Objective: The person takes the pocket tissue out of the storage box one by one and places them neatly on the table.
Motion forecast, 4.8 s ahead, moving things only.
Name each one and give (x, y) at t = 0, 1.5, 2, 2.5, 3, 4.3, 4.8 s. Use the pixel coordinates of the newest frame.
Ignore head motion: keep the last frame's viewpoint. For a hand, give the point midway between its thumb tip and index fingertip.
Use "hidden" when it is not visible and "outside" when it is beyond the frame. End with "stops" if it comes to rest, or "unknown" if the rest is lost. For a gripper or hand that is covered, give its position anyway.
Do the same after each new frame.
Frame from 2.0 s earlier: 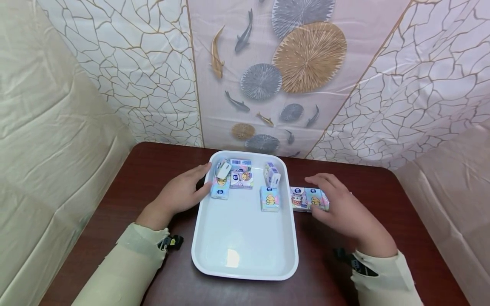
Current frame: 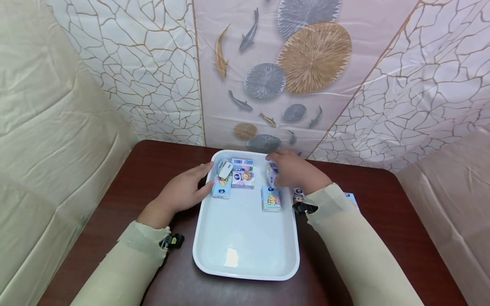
purple and white tissue pack: (272, 174) (270, 178) (274, 178) (283, 181) (295, 186) (339, 196) (359, 200)
right hand: (275, 170) (273, 175) (280, 174) (288, 178) (299, 184) (345, 195) (362, 198)

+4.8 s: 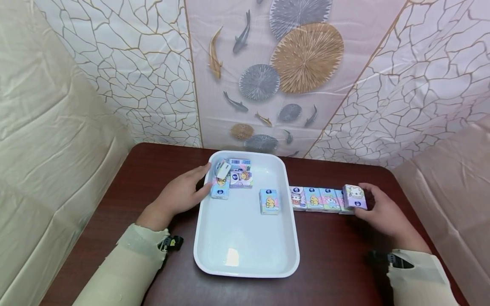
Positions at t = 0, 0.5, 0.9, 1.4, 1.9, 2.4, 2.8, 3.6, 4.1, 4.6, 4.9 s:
purple and white tissue pack: (355, 197) (363, 198) (365, 202) stops
right hand: (358, 195) (366, 197) (368, 198) (365, 198) (365, 198) (364, 198) (365, 198) (366, 189) (345, 186) (319, 189) (304, 192)

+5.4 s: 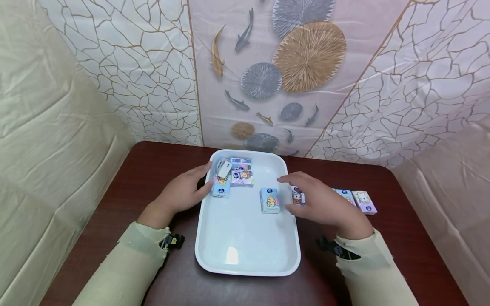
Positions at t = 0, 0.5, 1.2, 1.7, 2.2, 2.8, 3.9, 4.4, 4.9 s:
blue cartoon tissue pack: (270, 201) (270, 201) (270, 201) (268, 201) (268, 201) (268, 201) (283, 197) (300, 202) (307, 213)
right hand: (286, 193) (279, 190) (274, 196) (273, 198) (272, 198) (272, 199) (287, 197) (302, 202) (308, 209)

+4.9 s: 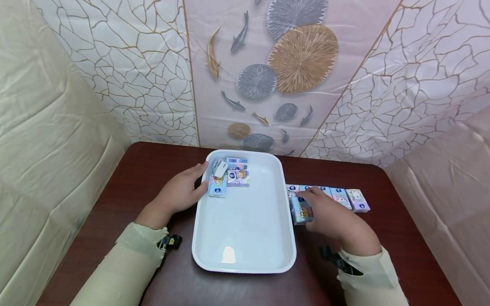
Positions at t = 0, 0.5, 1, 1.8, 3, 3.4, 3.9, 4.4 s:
blue cartoon tissue pack: (302, 211) (299, 220) (298, 224) (298, 224) (297, 223) (297, 223) (297, 223) hidden
right hand: (303, 208) (300, 220) (299, 222) (295, 222) (296, 208) (292, 204) (282, 208) (268, 203)

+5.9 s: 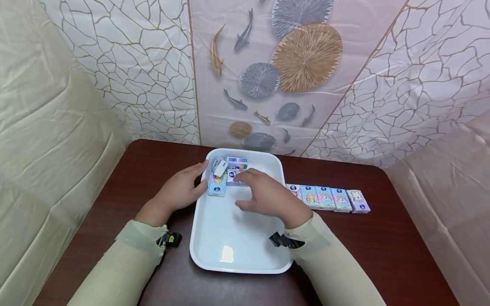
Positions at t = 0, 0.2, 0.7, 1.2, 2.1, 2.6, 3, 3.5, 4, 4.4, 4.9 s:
blue cartoon tissue pack: (217, 184) (217, 184) (217, 184) (217, 184) (217, 185) (219, 186) (219, 191) (220, 193) (224, 194) (226, 196) (229, 198)
right hand: (240, 191) (237, 189) (232, 186) (230, 183) (228, 183) (229, 185) (229, 189) (230, 192) (232, 194) (234, 194) (237, 194)

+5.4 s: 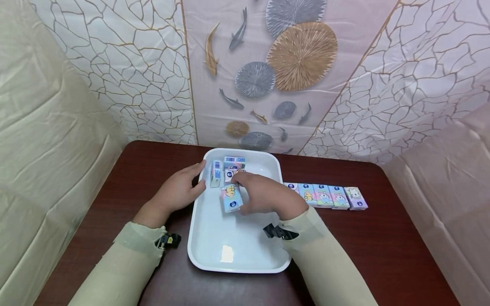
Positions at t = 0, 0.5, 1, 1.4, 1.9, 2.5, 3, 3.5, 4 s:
blue cartoon tissue pack: (231, 198) (243, 197) (257, 197) (270, 201) (280, 204) (294, 209) (303, 213) (309, 215) (315, 219)
right hand: (240, 195) (253, 194) (267, 196) (279, 199) (288, 203) (302, 206) (311, 210) (317, 213) (323, 218)

